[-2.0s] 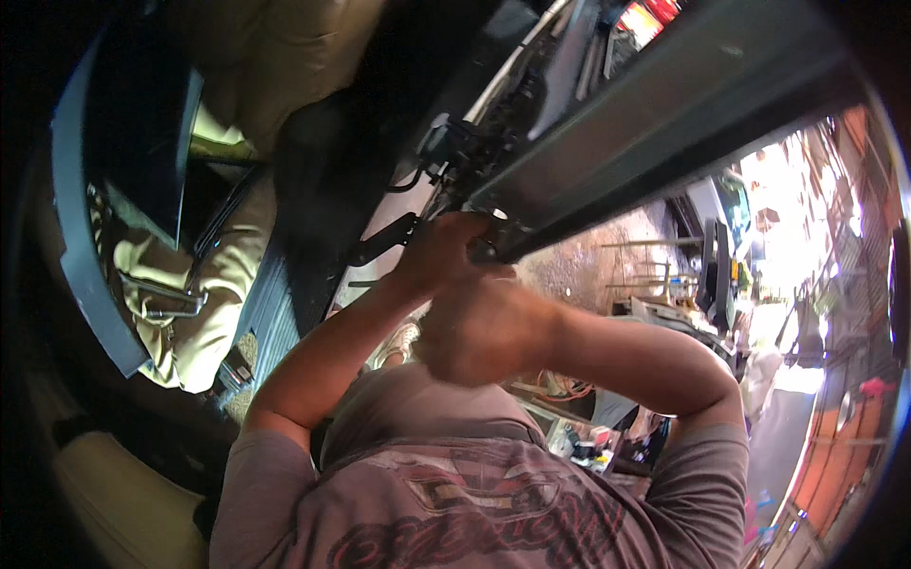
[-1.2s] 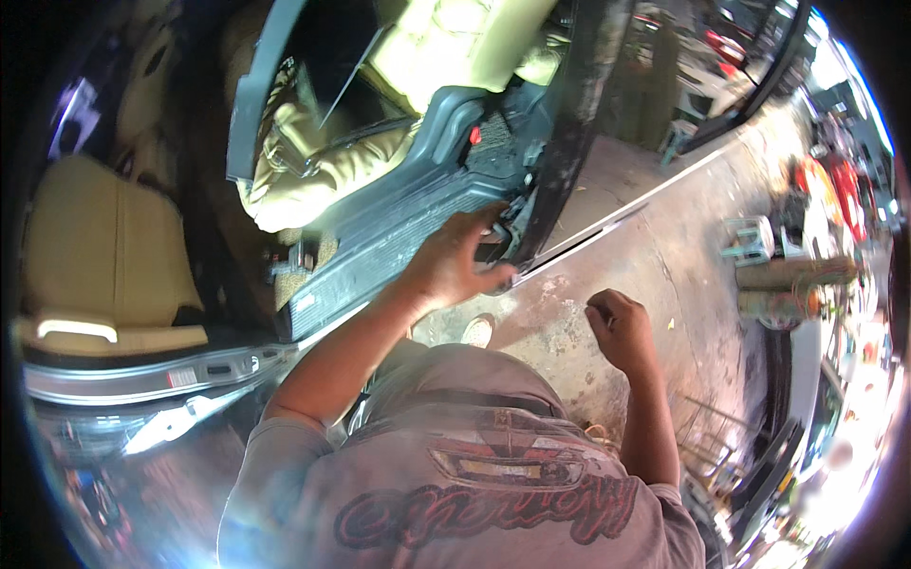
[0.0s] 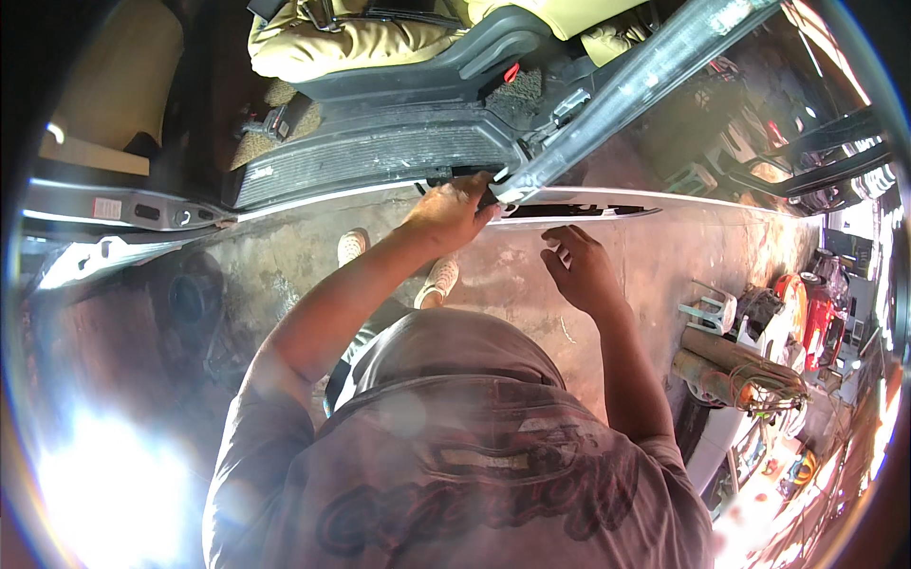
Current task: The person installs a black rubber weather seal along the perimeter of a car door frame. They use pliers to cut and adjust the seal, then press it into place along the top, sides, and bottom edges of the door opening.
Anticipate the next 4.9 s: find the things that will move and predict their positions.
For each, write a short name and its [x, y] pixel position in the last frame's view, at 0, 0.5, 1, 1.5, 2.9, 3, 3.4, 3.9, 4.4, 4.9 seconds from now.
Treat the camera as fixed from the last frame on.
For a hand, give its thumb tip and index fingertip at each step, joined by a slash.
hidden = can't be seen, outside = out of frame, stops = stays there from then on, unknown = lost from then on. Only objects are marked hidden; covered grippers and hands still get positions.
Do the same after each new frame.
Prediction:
silver and black sliding car door: [655, 149] [599, 166] [598, 174] [571, 162] [510, 91] stops
black rubber weather seal: [498, 188] [469, 185] [476, 188] [480, 179] [471, 157] [472, 159] [473, 163] [463, 152] [463, 177] [460, 182]
left hand: [498, 206]/[487, 185] [476, 205]/[461, 191] [470, 201]/[461, 189] [488, 200]/[492, 185] [472, 176]/[482, 160] [471, 174]/[483, 160] [475, 179]/[491, 168] [466, 174]/[482, 158] [463, 196]/[463, 194] [464, 206]/[464, 194]
right hand: [545, 255]/[547, 240] [535, 257]/[537, 240] [483, 220]/[522, 177] [466, 204]/[521, 177] [475, 187]/[528, 176] [477, 190]/[530, 180] [477, 187]/[530, 181] [463, 197]/[530, 193] [451, 213]/[521, 224] [461, 212]/[513, 224]

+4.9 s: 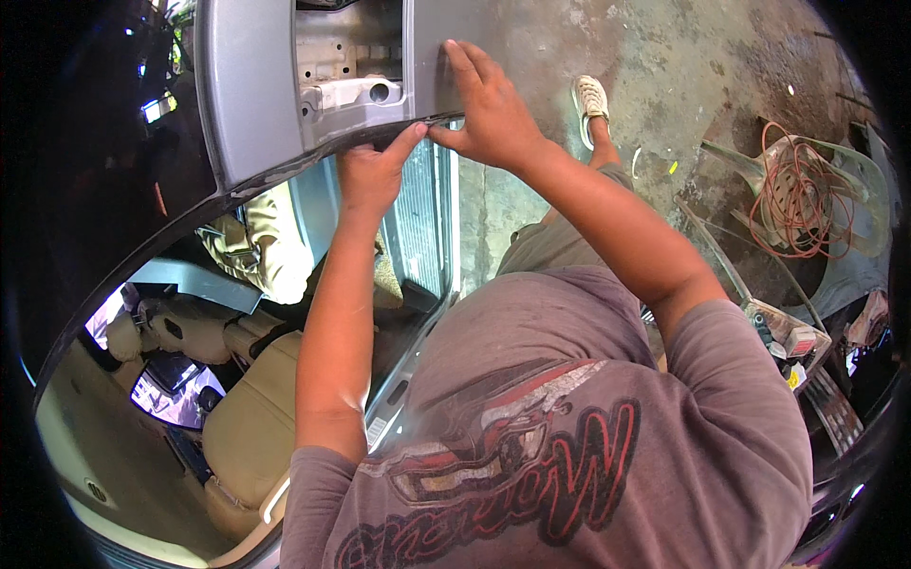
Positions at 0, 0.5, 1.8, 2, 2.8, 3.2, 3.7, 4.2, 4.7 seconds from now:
black rubber weather seal: [384, 134] [397, 134] [392, 139] [399, 137] [421, 139] [423, 149] [413, 156] [399, 108] [408, 107]
left hand: [418, 126]/[407, 122] [429, 124]/[420, 118] [422, 134]/[416, 111] [439, 134]/[430, 113] [469, 123]/[466, 120] [481, 126]/[481, 128] [472, 133]/[462, 119] [455, 113]/[447, 116] [464, 110]/[452, 115]
right hand: [433, 125]/[451, 56] [441, 130]/[455, 114] [437, 128]/[425, 80] [450, 125]/[444, 77] [479, 127]/[497, 111] [472, 136]/[493, 122] [483, 135]/[488, 131] [465, 128]/[481, 117] [470, 116]/[485, 106]

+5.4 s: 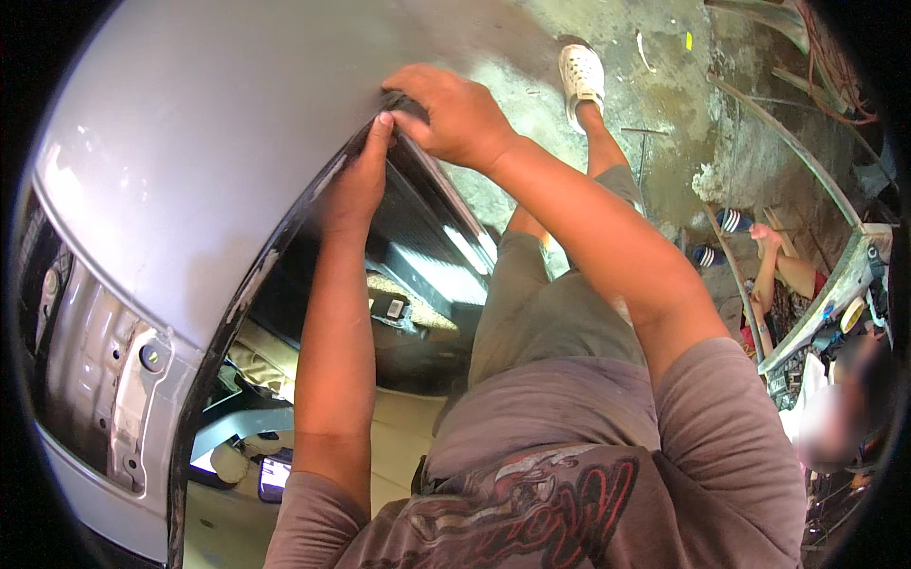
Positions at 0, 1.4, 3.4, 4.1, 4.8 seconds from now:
black rubber weather seal: [299, 211] [284, 279] [330, 171] [342, 155] [354, 107]
left hand: [380, 119]/[366, 120] [304, 247]/[300, 228] [399, 113]/[400, 125] [420, 82]/[399, 81] [419, 77]/[412, 80]
right hand: [391, 120]/[388, 86] [419, 143]/[426, 112] [424, 75]/[412, 74] [422, 80]/[421, 66] [427, 75]/[429, 67]

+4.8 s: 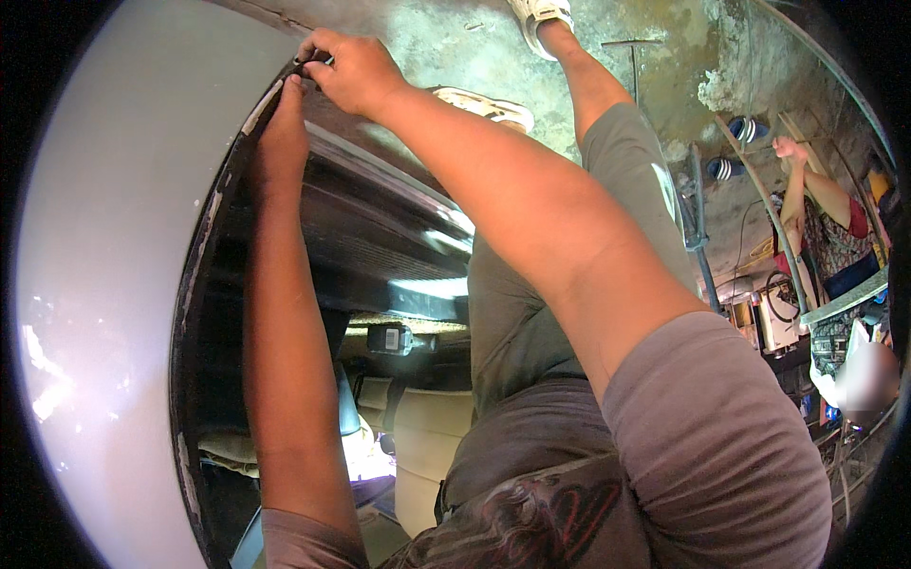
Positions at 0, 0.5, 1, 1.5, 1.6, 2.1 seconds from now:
black rubber weather seal: [231, 164] [235, 164] [254, 258] [252, 311] [251, 306] [256, 425]
left hand: [293, 82]/[293, 83] [297, 68]/[284, 71] [284, 118]/[265, 120] [251, 187]/[228, 172] [257, 193]/[232, 174] [244, 367]/[222, 343]
right hand: [306, 70]/[305, 58] [304, 58]/[313, 44] [368, 19]/[352, 45] [325, 33]/[322, 53] [313, 29]/[298, 53] [334, 6]/[342, 25]

